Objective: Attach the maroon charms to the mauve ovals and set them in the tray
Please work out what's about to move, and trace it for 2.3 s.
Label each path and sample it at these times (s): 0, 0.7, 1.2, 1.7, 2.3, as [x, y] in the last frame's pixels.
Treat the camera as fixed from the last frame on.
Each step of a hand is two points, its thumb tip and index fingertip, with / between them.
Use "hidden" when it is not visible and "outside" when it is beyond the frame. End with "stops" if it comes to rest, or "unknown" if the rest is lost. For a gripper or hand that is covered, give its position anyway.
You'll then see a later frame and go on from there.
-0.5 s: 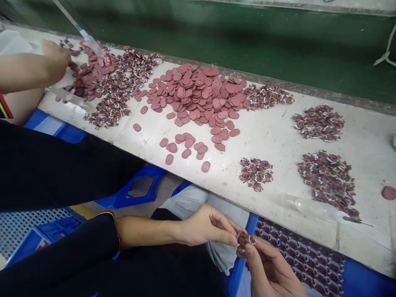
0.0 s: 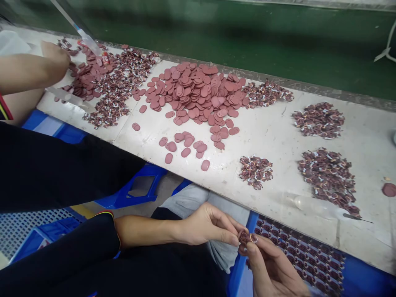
mauve oval with maroon charm: [245, 240] [244, 238] [283, 288] outside [287, 287]
left hand: [236, 257]/[237, 238] [239, 253]/[237, 239] [227, 235]/[233, 220] [206, 173]/[209, 172] [202, 171]/[211, 165]

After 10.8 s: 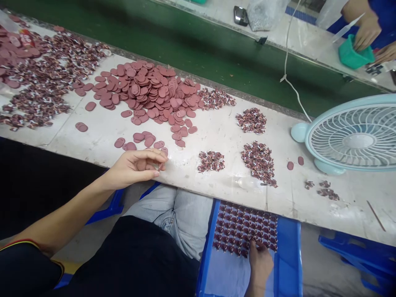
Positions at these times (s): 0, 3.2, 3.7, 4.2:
mauve oval: [161, 166] [191, 204] [187, 200] [173, 187]
left hand: [160, 175]/[166, 162] [191, 208]/[198, 199] [186, 206]/[192, 196] [173, 188]/[180, 182]

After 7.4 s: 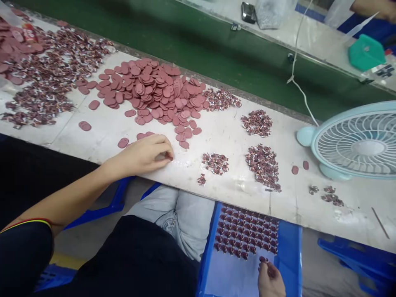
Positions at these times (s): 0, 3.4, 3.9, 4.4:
mauve oval: [168, 154] [181, 198] [171, 187] [186, 202]
maroon charm: [202, 179] [202, 179] [202, 178] [198, 198]
clear glue bottle with needle tip: [251, 186] hidden [242, 188] [242, 188]
left hand: [169, 159]/[171, 160] [183, 198]/[196, 192] [174, 187]/[185, 182] [179, 197]/[192, 186]

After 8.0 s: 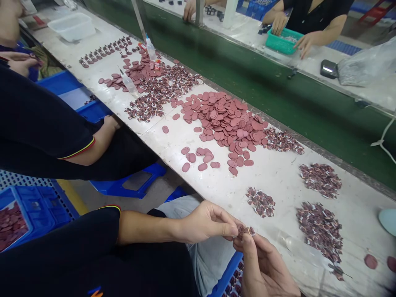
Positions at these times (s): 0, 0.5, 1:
left hand: [240, 232]/[237, 234] [228, 204]/[231, 199] [222, 168]/[222, 165]

